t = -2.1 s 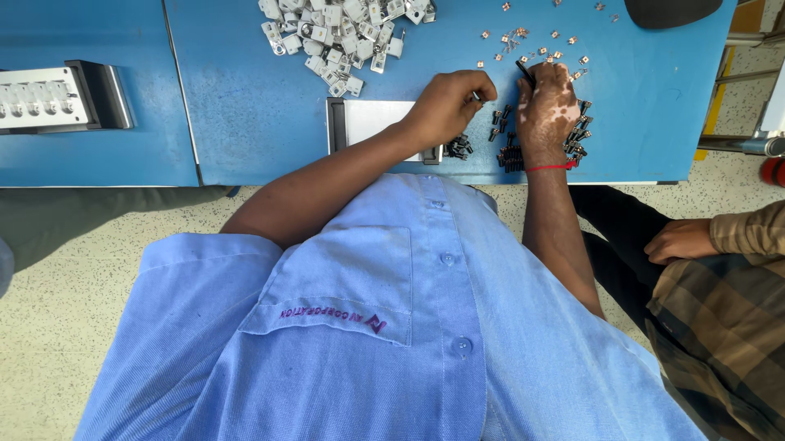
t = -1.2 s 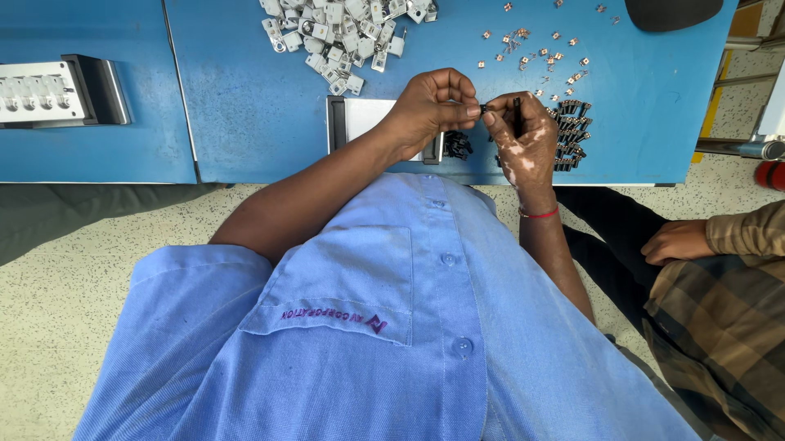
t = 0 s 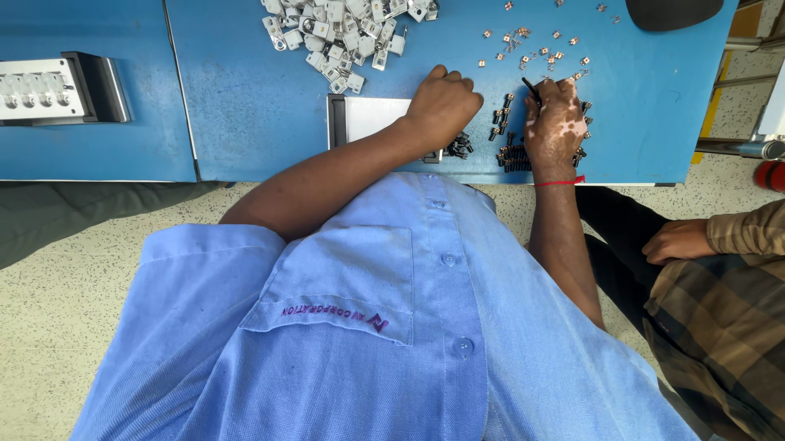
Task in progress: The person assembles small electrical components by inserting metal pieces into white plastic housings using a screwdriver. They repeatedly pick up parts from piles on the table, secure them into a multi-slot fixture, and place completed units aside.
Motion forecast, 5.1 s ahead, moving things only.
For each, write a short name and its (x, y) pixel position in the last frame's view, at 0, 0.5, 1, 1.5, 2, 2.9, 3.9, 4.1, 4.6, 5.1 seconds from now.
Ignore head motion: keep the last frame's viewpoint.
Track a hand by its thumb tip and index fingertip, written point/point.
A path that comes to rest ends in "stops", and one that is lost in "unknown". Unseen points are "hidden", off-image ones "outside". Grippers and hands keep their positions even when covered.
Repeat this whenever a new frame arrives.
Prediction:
thin black screwdriver: (532, 92) (527, 99) (491, 129) (519, 94) (475, 61) (461, 132) (475, 136) (478, 136) (473, 137) (471, 133)
white plastic housing: hidden hidden hidden hidden hidden hidden (380, 103) (392, 96) stops
left hand: (457, 111)/(462, 112) (476, 98)/(487, 96) (469, 114)/(467, 106) (467, 107)/(465, 96) (457, 89)/(460, 84) (427, 125)/(422, 121) (369, 112)/(364, 92) (371, 113)/(369, 95) (366, 113)/(373, 95) (361, 111)/(367, 94)
right hand: (532, 98)/(537, 96) (504, 106)/(507, 106) (479, 123)/(488, 103) (509, 91)/(519, 83) (482, 61)/(484, 58) (437, 133)/(441, 130) (468, 135)/(481, 137) (468, 133)/(480, 137) (467, 135)/(478, 134) (465, 131)/(473, 135)

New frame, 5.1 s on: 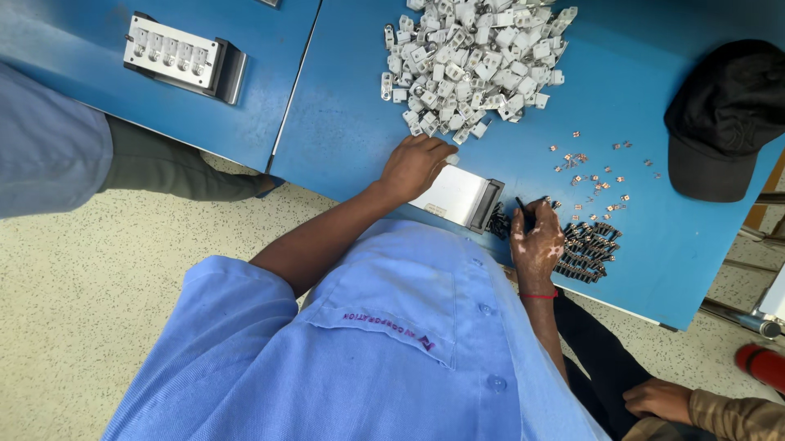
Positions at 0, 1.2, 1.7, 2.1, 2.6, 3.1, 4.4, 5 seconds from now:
thin black screwdriver: (525, 213) (527, 211) (525, 223) (529, 225) (522, 214) (533, 208) (539, 198) (593, 209)
white plastic housing: (451, 159) (448, 161) (448, 161) (448, 161) (463, 168) (479, 176) (488, 194) (452, 178)
right hand: (520, 210)/(526, 215) (524, 211)/(529, 205) (521, 223)/(523, 220) (522, 223)/(525, 222) (516, 212)/(520, 211) (523, 201)/(529, 203) (540, 198)/(540, 195) (594, 205)/(593, 201)

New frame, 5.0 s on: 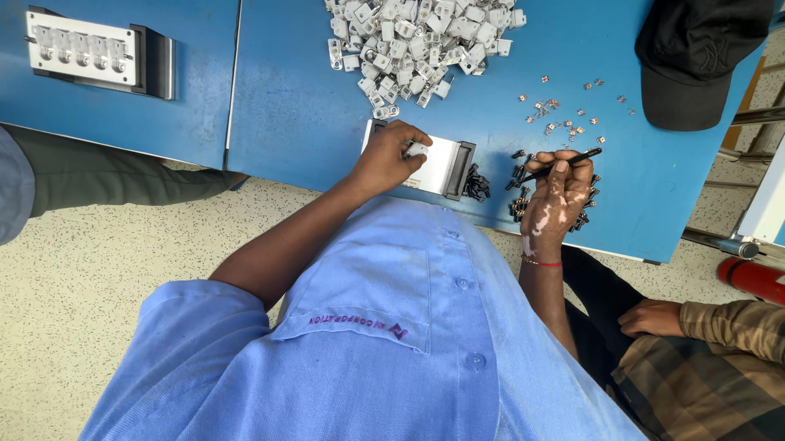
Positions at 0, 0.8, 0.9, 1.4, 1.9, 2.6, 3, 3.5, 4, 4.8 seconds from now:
thin black screwdriver: (561, 165) (527, 166) (530, 167) (531, 165) (535, 167) (536, 112) (535, 115) (545, 142) (541, 161) (534, 169)
white plastic housing: (417, 151) (418, 148) (412, 136) (405, 138) (399, 139) (375, 135) (360, 132) stops
left hand: (423, 160)/(428, 145) (423, 155)/(430, 137) (415, 144)/(423, 126) (415, 151)/(423, 132) (401, 149)/(403, 131) (380, 122)/(372, 112) (483, 172)/(486, 170) (492, 166)/(493, 164) (479, 183)/(481, 189) (491, 164)/(497, 161)
right hand: (561, 161)/(560, 157) (513, 164)/(514, 167) (515, 165)/(515, 167) (518, 163)/(518, 165) (521, 162)/(521, 168) (536, 121)/(541, 118) (531, 125)/(540, 121) (531, 140)/(538, 144) (523, 164)/(527, 164) (507, 170)/(522, 166)

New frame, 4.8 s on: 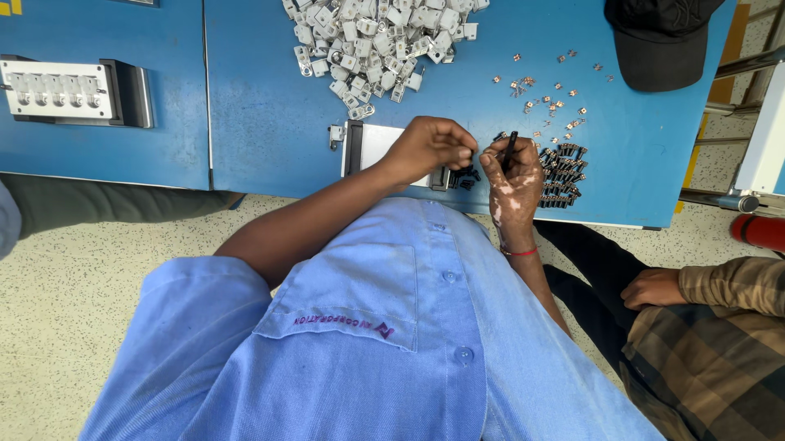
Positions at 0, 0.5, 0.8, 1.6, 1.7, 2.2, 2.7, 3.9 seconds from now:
thin black screwdriver: (509, 151) (481, 153) (478, 158) (470, 160) (470, 157) (471, 155) (472, 155) (437, 180)
five-slot metal fixture plate: hidden hidden hidden hidden hidden (211, 125) (237, 106) (389, 147)
left hand: (467, 151)/(472, 147) (446, 160)/(449, 145) (445, 169)/(445, 154) (419, 158)/(419, 152) (402, 154)/(400, 150) (313, 128)/(302, 108) (276, 133)/(203, 84) (357, 155)/(380, 162)
right hand: (482, 155)/(496, 149) (456, 159)/(470, 150) (450, 170)/(464, 158) (452, 162)/(460, 169) (456, 161)/(462, 168) (455, 159)/(461, 160) (457, 160)/(462, 163) (423, 186)/(430, 182)

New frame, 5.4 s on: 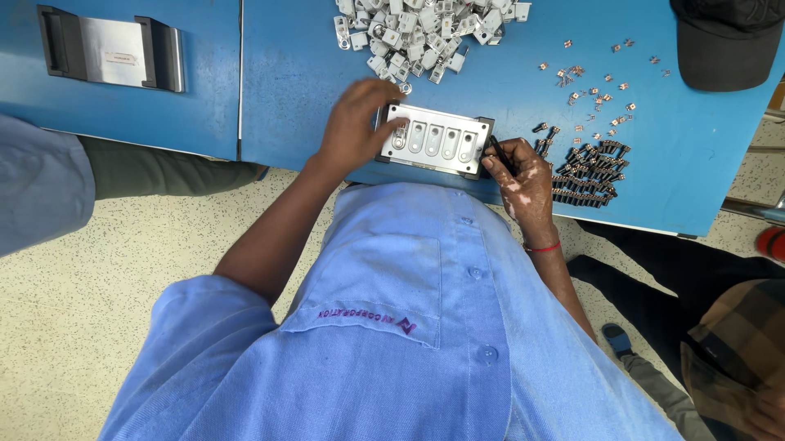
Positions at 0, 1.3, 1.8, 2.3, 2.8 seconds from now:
white plastic housing: hidden (395, 68) (447, 93) (445, 117) (465, 139)
left hand: (402, 118)/(398, 95) (386, 73)/(389, 56) (449, 113)/(444, 77) (454, 129)/(451, 110) (471, 152)/(475, 134)

